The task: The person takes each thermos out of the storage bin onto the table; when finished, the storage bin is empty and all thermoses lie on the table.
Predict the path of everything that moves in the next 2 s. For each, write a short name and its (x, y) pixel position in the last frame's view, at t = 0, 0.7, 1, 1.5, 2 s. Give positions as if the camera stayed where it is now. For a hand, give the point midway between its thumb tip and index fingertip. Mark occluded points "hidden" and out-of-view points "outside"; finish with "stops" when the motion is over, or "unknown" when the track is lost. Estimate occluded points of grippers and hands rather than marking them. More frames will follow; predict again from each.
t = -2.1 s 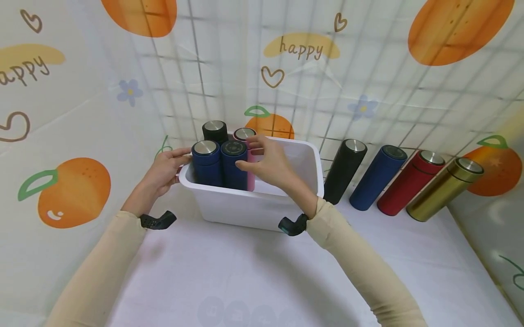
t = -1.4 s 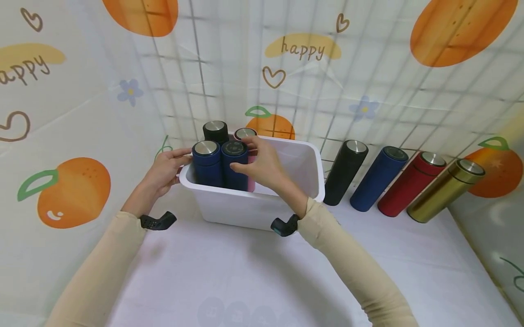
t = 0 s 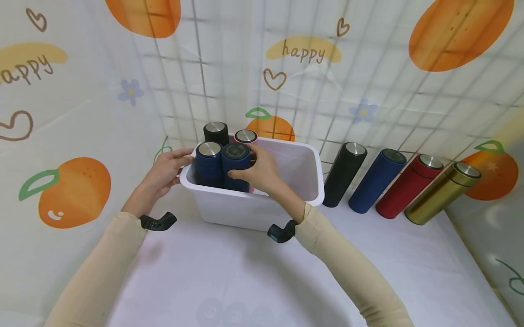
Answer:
blue thermos with dark lid: (237, 167) (249, 161) (252, 158) (264, 144) (292, 129)
right hand: (232, 160) (245, 146) (249, 140) (263, 125) (297, 107)

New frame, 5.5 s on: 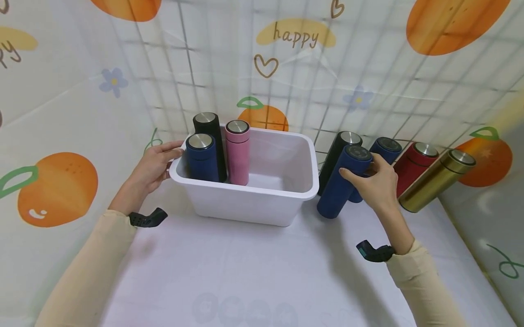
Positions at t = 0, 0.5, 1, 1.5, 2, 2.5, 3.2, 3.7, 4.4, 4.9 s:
right hand: (349, 161) (346, 166) (346, 170) (347, 174) (358, 180) (358, 178) (333, 159) (318, 145) (298, 124) (279, 113)

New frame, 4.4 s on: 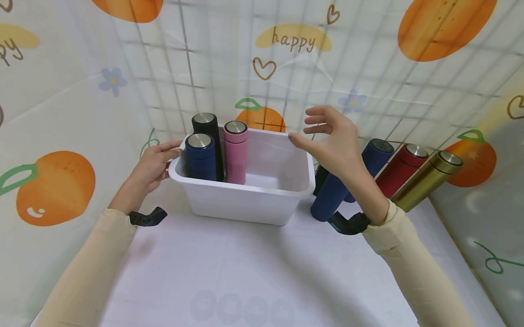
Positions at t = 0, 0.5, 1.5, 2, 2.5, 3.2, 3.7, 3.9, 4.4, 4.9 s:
pink thermos: (236, 153) (236, 153) (236, 153) (236, 153) (236, 153) (236, 153) (236, 154) (236, 153) (235, 151) (240, 138)
right hand: (296, 126) (277, 115) (255, 108) (243, 115) (236, 122) (232, 135) (230, 136) (230, 135) (230, 128) (236, 112)

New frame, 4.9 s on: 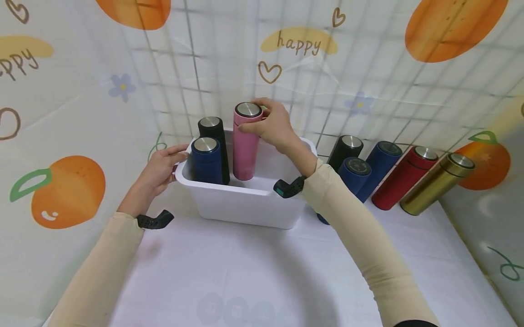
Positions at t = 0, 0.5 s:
right hand: (242, 116) (245, 105)

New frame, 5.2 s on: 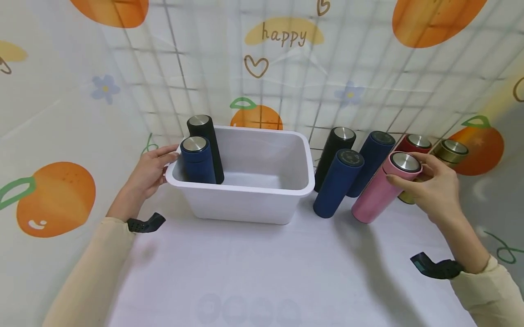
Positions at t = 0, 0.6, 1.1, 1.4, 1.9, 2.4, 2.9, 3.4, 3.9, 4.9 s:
pink thermos: (384, 188) (373, 187) (371, 187) (371, 186) (371, 187) (373, 188) stops
right hand: (396, 165) (383, 166) (384, 167) (383, 168) (382, 169) (386, 169) (398, 175) (405, 175) (394, 174) (345, 154)

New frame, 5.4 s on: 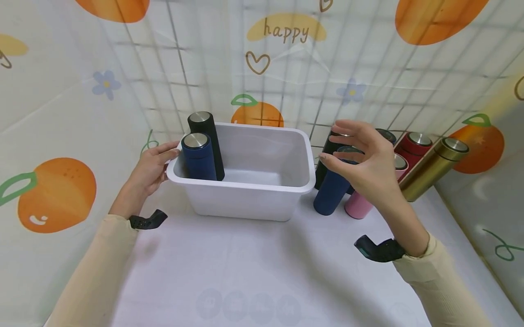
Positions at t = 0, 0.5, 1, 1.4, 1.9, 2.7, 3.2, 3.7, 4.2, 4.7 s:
right hand: (327, 140) (308, 134) (290, 131) (273, 129) (249, 130) (227, 131) (213, 137) (201, 143) (196, 144) (194, 149)

